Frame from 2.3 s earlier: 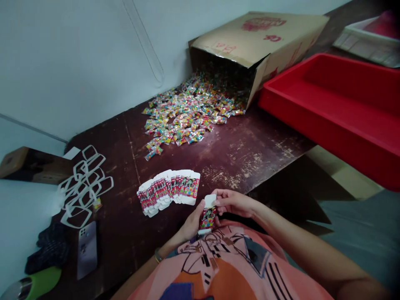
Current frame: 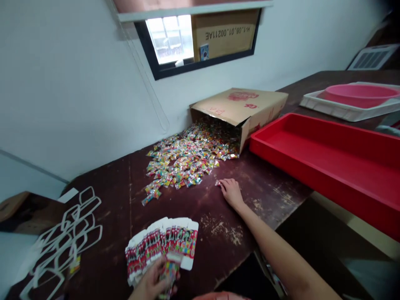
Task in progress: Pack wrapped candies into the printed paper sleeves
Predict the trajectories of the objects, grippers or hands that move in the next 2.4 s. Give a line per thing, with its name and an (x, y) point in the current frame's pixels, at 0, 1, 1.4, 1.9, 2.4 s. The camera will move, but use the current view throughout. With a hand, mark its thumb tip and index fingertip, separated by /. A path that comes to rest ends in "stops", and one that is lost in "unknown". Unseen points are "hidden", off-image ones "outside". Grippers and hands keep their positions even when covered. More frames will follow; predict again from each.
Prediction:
printed paper candy sleeve: hidden (200, 263) (201, 260) (199, 262) (215, 265)
right hand: (222, 186)/(218, 183) (206, 243)/(205, 248) (207, 250)/(207, 246) (202, 247)/(195, 247) (221, 247)/(214, 244)

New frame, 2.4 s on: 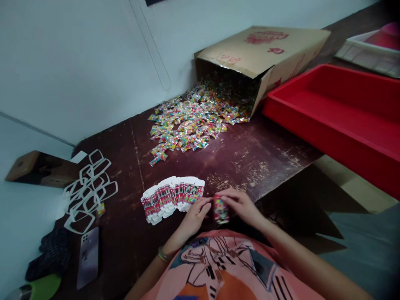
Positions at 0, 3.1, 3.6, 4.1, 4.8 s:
printed paper candy sleeve: (196, 192) hidden hidden (216, 235) (215, 243)

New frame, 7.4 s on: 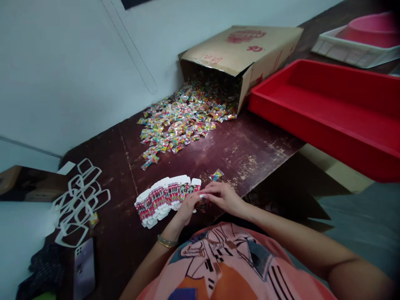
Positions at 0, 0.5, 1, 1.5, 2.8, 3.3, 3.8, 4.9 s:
printed paper candy sleeve: (202, 203) (205, 206) (214, 209) hidden hidden hidden hidden hidden
printed paper candy sleeve: (194, 188) (194, 188) (194, 188) (192, 196) (202, 216) (206, 220) (207, 224) (206, 229)
left hand: (202, 197)/(209, 196) (207, 206)/(212, 200) (208, 202)/(214, 197) (174, 200)/(175, 196) (200, 206)/(208, 212) (211, 218)/(215, 224) (204, 213)/(214, 214) (203, 219)/(209, 211)
right hand: (205, 196)/(199, 195) (209, 195)/(203, 197) (219, 198)/(212, 195) (191, 214)/(187, 191) (206, 209)/(204, 203) (205, 204)/(210, 207) (210, 213)/(208, 208) (206, 219)/(198, 218)

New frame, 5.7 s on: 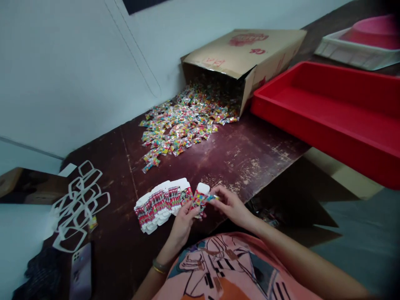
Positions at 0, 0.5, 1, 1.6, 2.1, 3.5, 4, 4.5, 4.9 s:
printed paper candy sleeve: (199, 201) (212, 213) (207, 212) (206, 216) (203, 224) hidden hidden hidden hidden
printed paper candy sleeve: (186, 196) (186, 196) (186, 196) (186, 196) (186, 196) (199, 216) (206, 225) (212, 233) (208, 236)
left hand: (201, 208)/(202, 203) (220, 225)/(218, 207) (199, 202)/(212, 208) (204, 211)/(211, 204) (205, 215)/(211, 208) (209, 220)/(209, 217) (210, 215)/(213, 222) (208, 223)/(217, 224) (206, 229)/(213, 216)
right hand: (212, 199)/(213, 196) (212, 199)/(215, 202) (216, 202)/(213, 200) (208, 207)/(201, 207) (205, 212)/(197, 206) (202, 214)/(203, 213) (212, 208)/(211, 209) (210, 224)/(208, 225) (204, 222)/(200, 222)

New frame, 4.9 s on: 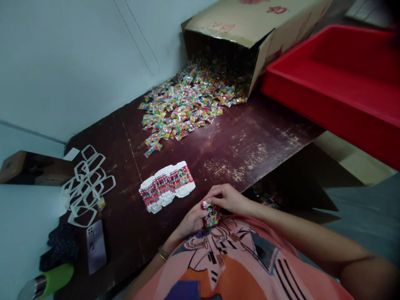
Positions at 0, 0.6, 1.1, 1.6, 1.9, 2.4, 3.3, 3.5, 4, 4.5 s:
printed paper candy sleeve: (211, 216) (199, 195) (190, 181) (207, 189) (203, 190) (205, 194) hidden hidden hidden hidden
wrapped colorful candy: hidden hidden (219, 139) (209, 177) hidden hidden hidden hidden hidden hidden
wrapped colorful candy: hidden hidden (218, 146) (211, 164) stops
left hand: (208, 210)/(216, 198) (191, 211)/(190, 206) (193, 184)/(192, 176) (215, 198)/(214, 184) (211, 194)/(211, 185) (206, 184)/(214, 182) (172, 185)/(177, 181) (169, 190)/(172, 188) (179, 196)/(180, 199) (173, 190)/(181, 191)
right hand: (207, 203)/(203, 203) (231, 109)/(228, 102) (221, 140)/(219, 139) (213, 178)/(211, 176) (208, 177)/(205, 180) (208, 184)/(203, 186) (212, 186)/(208, 182) (189, 185)/(179, 174) (187, 180)/(185, 176) (187, 189)/(186, 187)

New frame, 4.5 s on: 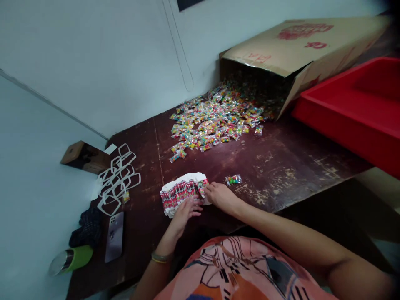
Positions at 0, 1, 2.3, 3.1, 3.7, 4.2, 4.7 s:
printed paper candy sleeve: (203, 190) (230, 219) (228, 224) (225, 204) (224, 211) (227, 210) (257, 209)
wrapped colorful candy: (234, 180) (234, 180) (234, 180) (234, 192) hidden hidden hidden
left hand: (196, 197)/(202, 199) (222, 205)/(233, 213) (227, 224)/(227, 202) (228, 215)/(229, 203) (217, 198)/(229, 207) (223, 203)/(231, 200) (211, 202)/(213, 193)
right hand: (208, 199)/(206, 197) (230, 213)/(230, 205) (231, 222)/(220, 216) (237, 194)/(232, 196) (233, 198)/(230, 195) (228, 200)/(222, 200) (259, 200)/(251, 198)

